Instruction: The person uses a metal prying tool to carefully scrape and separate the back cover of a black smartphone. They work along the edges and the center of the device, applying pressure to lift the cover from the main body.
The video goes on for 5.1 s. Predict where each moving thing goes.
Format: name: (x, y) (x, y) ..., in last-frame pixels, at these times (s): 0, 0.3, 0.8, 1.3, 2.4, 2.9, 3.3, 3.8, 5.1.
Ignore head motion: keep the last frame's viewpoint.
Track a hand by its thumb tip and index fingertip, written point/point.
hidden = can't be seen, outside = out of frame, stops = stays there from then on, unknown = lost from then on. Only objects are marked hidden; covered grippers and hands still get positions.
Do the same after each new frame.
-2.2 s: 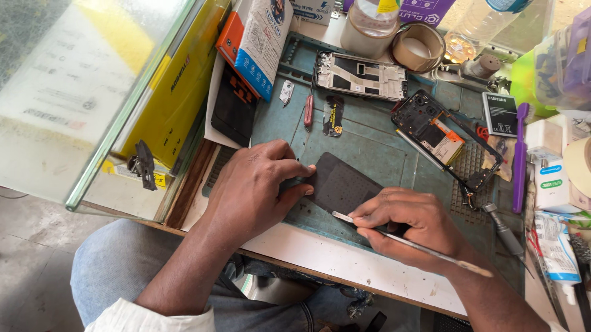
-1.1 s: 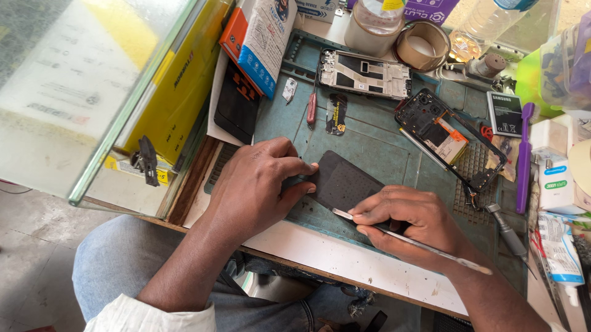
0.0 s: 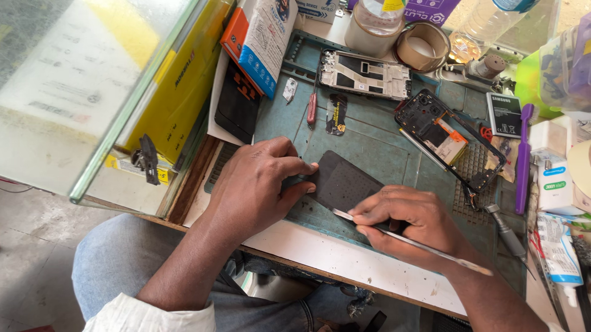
metal prying tool: (413, 242) (411, 239) (424, 240) (432, 237) (414, 242) (402, 246) (419, 237) (416, 249) (414, 242)
left hand: (310, 189)/(310, 171) (310, 187)/(309, 170) (331, 207)/(333, 191) (328, 222)/(325, 224) (306, 199)/(308, 190) stops
right hand: (363, 232)/(364, 223) (364, 232)/(364, 223) (376, 229)/(372, 220) (378, 223)/(375, 218) (363, 230)/(348, 224) (360, 227)/(347, 219) (365, 226)/(352, 211) (363, 238)/(356, 224) (362, 234)/(358, 223)

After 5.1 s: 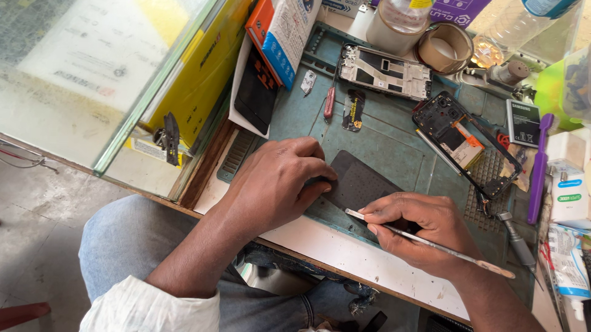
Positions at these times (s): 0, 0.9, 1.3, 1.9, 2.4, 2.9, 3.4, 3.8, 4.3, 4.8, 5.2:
metal prying tool: (430, 243) (434, 245) (433, 242) (431, 240) (449, 239) (412, 219) (412, 224) (411, 223) (408, 224) (405, 224) (409, 227)
black smartphone panel: (377, 198) (376, 201) (374, 199) (374, 199) (393, 208) (387, 202) stops
left hand: (325, 192)/(328, 181) (324, 193)/(328, 181) (333, 196)/(333, 186) (320, 183)/(288, 184) (316, 185)/(313, 176) (326, 191)/(311, 171) stops
right hand: (377, 232)/(374, 221) (380, 234)/(373, 222) (380, 224)/(376, 215) (380, 224)/(372, 209) (397, 217)/(392, 201) (362, 204)/(361, 195) stops

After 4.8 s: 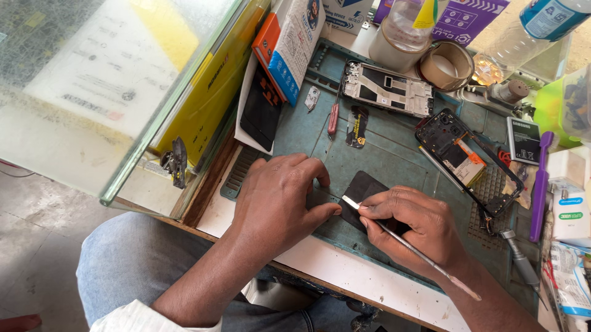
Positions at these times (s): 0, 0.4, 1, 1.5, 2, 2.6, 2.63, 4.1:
metal prying tool: (412, 248) (416, 252) (415, 248) (417, 249) (418, 246) (418, 239) (416, 238) (418, 234)
right hand: (365, 223)/(368, 215) (366, 226)/(368, 219) (366, 222)/(370, 216) (369, 224)/(371, 217) (367, 222)/(370, 214) (371, 216)/(370, 206) (371, 216)/(370, 206) (373, 211)/(371, 204)

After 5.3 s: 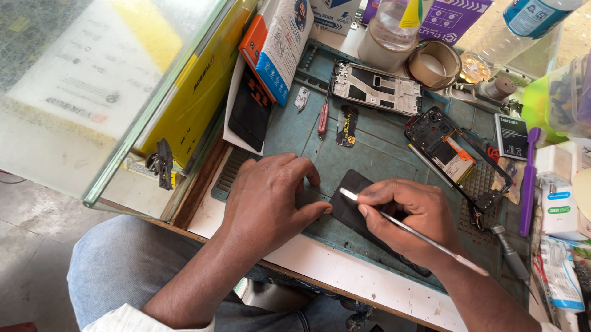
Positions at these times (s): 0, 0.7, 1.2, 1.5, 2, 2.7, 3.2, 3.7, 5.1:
metal prying tool: (414, 231) (408, 237) (409, 240) (405, 238) (405, 235) (426, 234) (426, 235) (434, 234) (433, 238)
left hand: (328, 213)/(312, 188) (327, 214)/(311, 188) (327, 213)/(310, 189) (324, 210)/(311, 188) (323, 211)/(311, 190) (326, 189)/(310, 187) (335, 204)/(309, 187) (328, 207)/(308, 189) (340, 212)/(309, 189)
right hand: (365, 211)/(363, 204) (360, 218)/(360, 211) (358, 221)/(359, 214) (357, 220)/(358, 211) (358, 217)/(360, 209) (373, 216)/(369, 212) (373, 216)/(370, 213) (379, 217)/(374, 213) (379, 225)/(373, 219)

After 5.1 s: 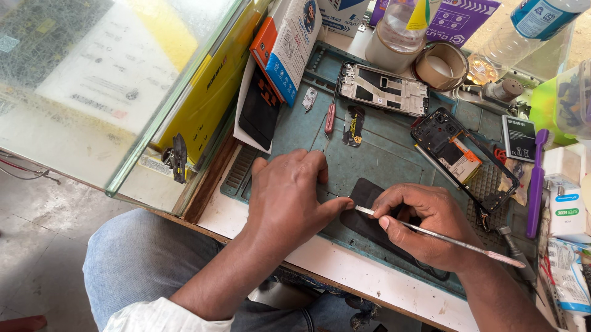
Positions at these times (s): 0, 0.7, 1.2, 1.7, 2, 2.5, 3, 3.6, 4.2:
metal prying tool: (440, 236) (425, 235) (439, 233) (438, 232) (441, 233) (441, 243) (435, 247) stops
left hand: (347, 209)/(317, 187) (325, 198)/(320, 189) (343, 218)/(334, 204) (340, 202)/(333, 205) (333, 204)/(330, 202) (342, 208)/(320, 204) (339, 216)/(320, 203) stops
right hand: (385, 223)/(380, 217) (375, 227)/(366, 214) (383, 216)/(379, 211) (384, 214)/(380, 208) (390, 216)/(383, 207) (387, 242)/(379, 234) (379, 247)/(375, 240) stops

